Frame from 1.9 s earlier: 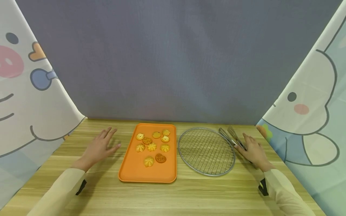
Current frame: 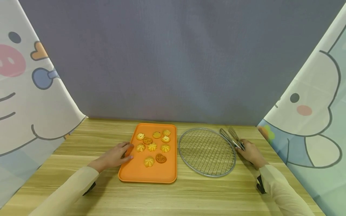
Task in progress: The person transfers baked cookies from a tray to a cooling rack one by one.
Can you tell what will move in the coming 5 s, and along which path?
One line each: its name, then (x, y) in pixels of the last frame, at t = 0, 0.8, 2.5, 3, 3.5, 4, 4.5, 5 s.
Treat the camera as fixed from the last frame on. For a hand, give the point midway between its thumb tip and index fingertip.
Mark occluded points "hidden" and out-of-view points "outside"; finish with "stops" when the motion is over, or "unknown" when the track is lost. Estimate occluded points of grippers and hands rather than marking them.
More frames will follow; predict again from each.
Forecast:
metal tongs: (235, 140) (236, 139) (227, 134) (216, 137) (205, 138) (194, 141) (187, 144) (185, 146)
right hand: (242, 146) (243, 145) (231, 139) (220, 140) (209, 143) (198, 146) (191, 148) (188, 150)

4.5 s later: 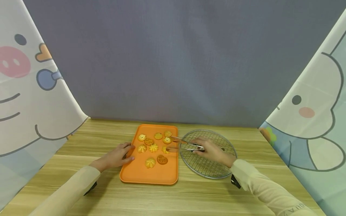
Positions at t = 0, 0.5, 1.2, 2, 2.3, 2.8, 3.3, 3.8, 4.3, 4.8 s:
metal tongs: (188, 145) (186, 147) (183, 147) (182, 145) (181, 145) (181, 145) (181, 145) (181, 146) (182, 146) (183, 144)
right hand: (192, 150) (189, 151) (186, 150) stops

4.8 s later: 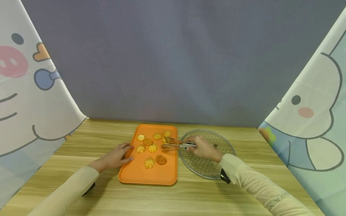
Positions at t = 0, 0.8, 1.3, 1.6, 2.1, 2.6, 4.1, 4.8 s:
metal tongs: (182, 144) (199, 139) (207, 139) (209, 138) (209, 139) (209, 138) (183, 139) (180, 139)
yellow swirl cookie: (168, 145) (183, 138) (192, 135) (195, 134) (195, 136) (193, 137) hidden hidden
right hand: (185, 148) (201, 144) (210, 143) (212, 142) (212, 144) (212, 142) (186, 143) (183, 143)

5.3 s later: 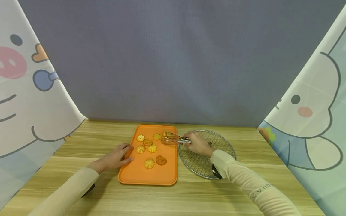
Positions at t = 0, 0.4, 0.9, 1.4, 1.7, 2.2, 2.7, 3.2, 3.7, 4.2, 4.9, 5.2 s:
metal tongs: (180, 139) (179, 140) (180, 139) (179, 140) (179, 140) (178, 140) (179, 140) (183, 138) (195, 135) (206, 135) (217, 138) (218, 139)
pale yellow ring cookie: (166, 140) (166, 140) (166, 140) (166, 140) (166, 139) (166, 139) (167, 139) (170, 136) (182, 131) (193, 131) (203, 133) (203, 134)
right hand: (183, 143) (183, 143) (183, 143) (182, 144) (182, 144) (182, 144) (182, 144) (186, 142) (197, 139) (209, 140) (222, 143) (222, 144)

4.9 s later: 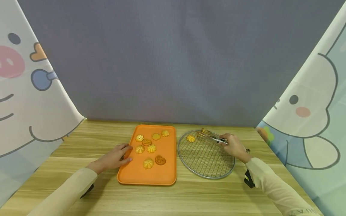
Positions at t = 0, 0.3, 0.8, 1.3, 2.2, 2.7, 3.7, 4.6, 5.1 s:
metal tongs: (216, 137) (217, 139) (216, 139) (216, 138) (206, 139) (194, 138) (181, 133) stops
right hand: (221, 142) (221, 143) (220, 144) (220, 144) (209, 143) (197, 142) (183, 136) (180, 137) (180, 138)

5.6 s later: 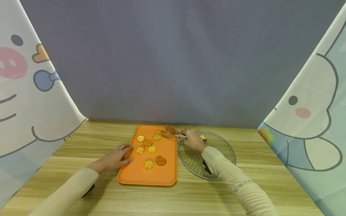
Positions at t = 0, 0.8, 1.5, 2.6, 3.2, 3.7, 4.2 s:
metal tongs: (177, 134) (178, 133) (189, 134) (216, 137) (225, 140) stops
yellow swirl cookie: (167, 133) (168, 131) (177, 130) (202, 131) (211, 133) (213, 135) (213, 136)
right hand: (180, 138) (180, 137) (191, 137) (219, 141) (229, 144) (231, 145) (231, 146)

